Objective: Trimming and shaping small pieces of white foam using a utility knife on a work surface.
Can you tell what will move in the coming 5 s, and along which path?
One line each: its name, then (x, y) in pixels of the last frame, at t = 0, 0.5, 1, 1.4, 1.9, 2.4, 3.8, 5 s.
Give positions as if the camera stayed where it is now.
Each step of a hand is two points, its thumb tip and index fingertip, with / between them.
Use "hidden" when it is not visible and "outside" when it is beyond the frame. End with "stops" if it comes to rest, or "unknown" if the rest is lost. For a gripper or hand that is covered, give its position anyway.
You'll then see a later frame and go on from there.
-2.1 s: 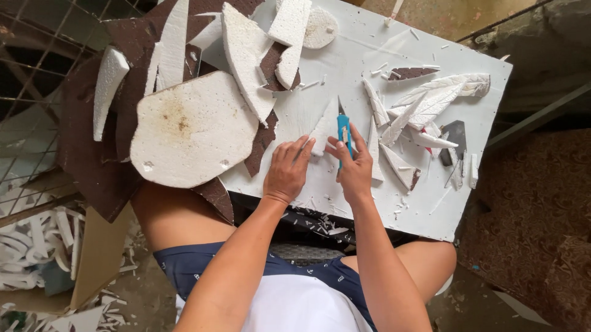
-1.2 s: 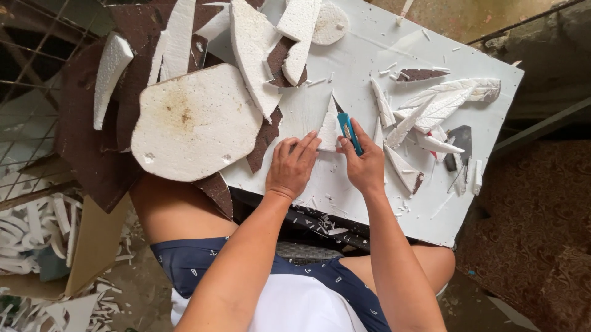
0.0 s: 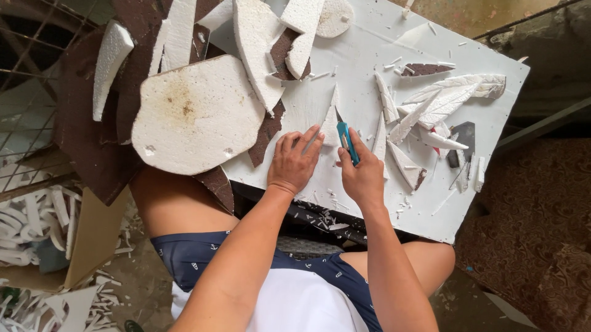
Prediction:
teal utility knife: (346, 139) (344, 155) (342, 165) (340, 174) (354, 162) (343, 145) (348, 151) (345, 133)
right hand: (341, 149)/(350, 127) (338, 166)/(347, 144) (337, 176)/(346, 154) (334, 186)/(344, 164) (349, 174)/(360, 153) (339, 156)/(348, 136) (342, 163)/(352, 141) (341, 144)/(351, 124)

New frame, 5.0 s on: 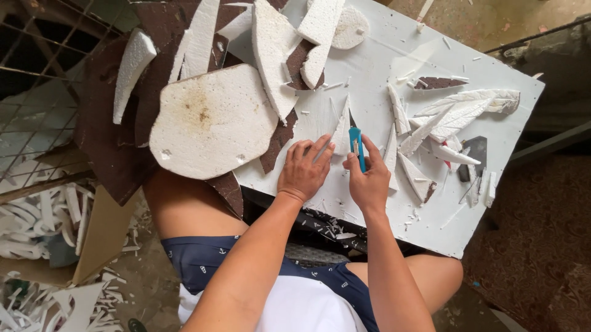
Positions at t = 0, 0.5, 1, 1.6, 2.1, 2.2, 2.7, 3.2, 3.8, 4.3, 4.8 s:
teal utility knife: (356, 144) (352, 140) (353, 144) (372, 125) (333, 95) (334, 93) (444, 68) (361, 134) (342, 146) (339, 143) (340, 149)
small triangular white foam piece: (343, 134) (340, 134) (341, 133) (343, 132) (343, 132) (343, 132) (342, 132) (338, 131) (331, 126) stops
right hand: (352, 154)/(363, 135) (348, 150)/(357, 130) (350, 155)/(359, 135) (358, 138)/(369, 124) (335, 115)/(340, 98) (338, 112)/(343, 97) (422, 79)/(435, 87) (346, 147)/(356, 142) (343, 173)/(349, 142) (340, 168)/(345, 138) (341, 174)/(345, 144)

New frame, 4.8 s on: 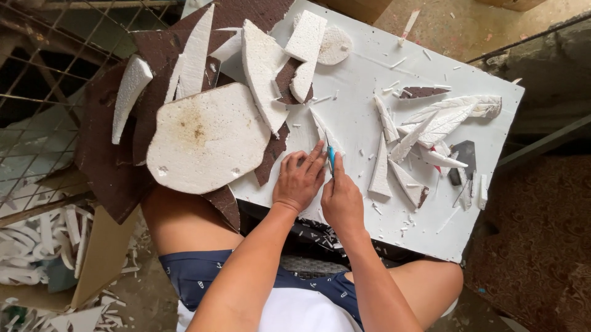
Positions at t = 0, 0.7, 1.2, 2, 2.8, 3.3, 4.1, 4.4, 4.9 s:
teal utility knife: (331, 159) (337, 155) (335, 156) (334, 156) (345, 159) (340, 168) (336, 172) (337, 177) (340, 170)
right hand: (334, 183)/(336, 154) (338, 172)/(344, 149) (335, 171)/(339, 149) (336, 173)/(338, 151) (345, 173)/(351, 152) (341, 182)/(346, 162) (334, 189)/(340, 165) (336, 196)/(342, 170) (337, 183)/(345, 163)

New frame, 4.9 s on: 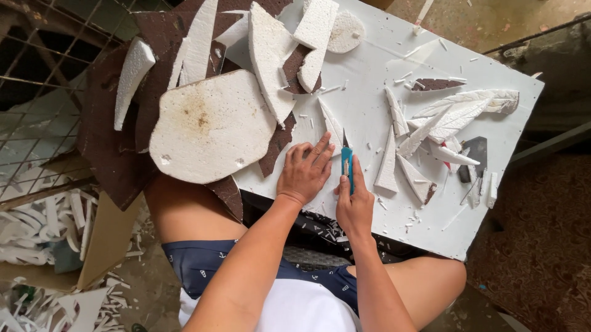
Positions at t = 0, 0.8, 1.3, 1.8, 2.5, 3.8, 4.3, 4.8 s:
teal utility knife: (347, 164) (346, 162) (346, 164) (359, 168) (354, 172) (345, 184) (349, 174) (347, 170)
right hand: (344, 178)/(352, 157) (344, 176)/(351, 156) (344, 179)/(351, 157) (357, 183)/(367, 159) (349, 187)/(362, 164) (339, 198)/(353, 174) (343, 188)/(357, 165) (342, 185)/(355, 162)

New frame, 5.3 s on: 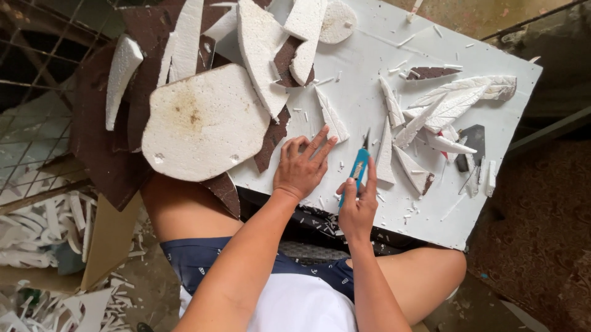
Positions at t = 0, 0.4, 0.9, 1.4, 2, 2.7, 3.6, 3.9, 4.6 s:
teal utility knife: (358, 167) (364, 133) (389, 90) (364, 84) (374, 128) (377, 113) (335, 151) stops
small triangular white foam piece: (332, 122) (333, 120) (331, 119) (335, 120) (338, 133) (332, 106) (335, 106) stops
left hand: (323, 157)/(336, 138) (324, 155)/(337, 136) (325, 155)/(335, 135) (325, 154)/(335, 136) (325, 154)/(330, 135) (321, 151)/(325, 136) (323, 153)/(328, 132) stops
right hand: (351, 181)/(372, 157) (347, 143)/(354, 140) (366, 99)/(375, 97) (349, 101)/(358, 101) (354, 145)/(361, 138) (354, 125)/(362, 126) (330, 167)/(340, 143) stops

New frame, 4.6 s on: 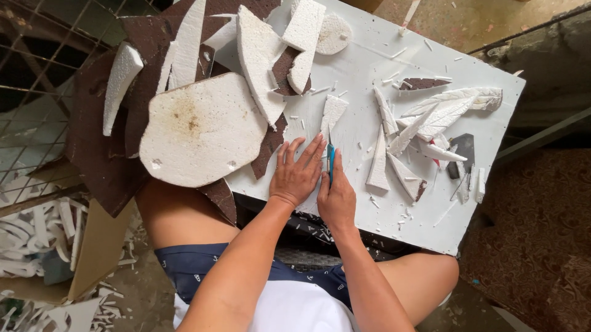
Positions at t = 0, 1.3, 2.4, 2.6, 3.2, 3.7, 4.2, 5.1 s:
left hand: (319, 162)/(326, 141) (317, 162)/(326, 139) (318, 162)/(327, 138) (318, 161)/(326, 138) (317, 161)/(326, 138) (318, 161)/(326, 137) (327, 136)/(324, 111) (325, 137)/(323, 110)
right hand: (325, 175)/(337, 150) (326, 177)/(336, 152) (331, 169)/(339, 143) (332, 169)/(339, 144) stops

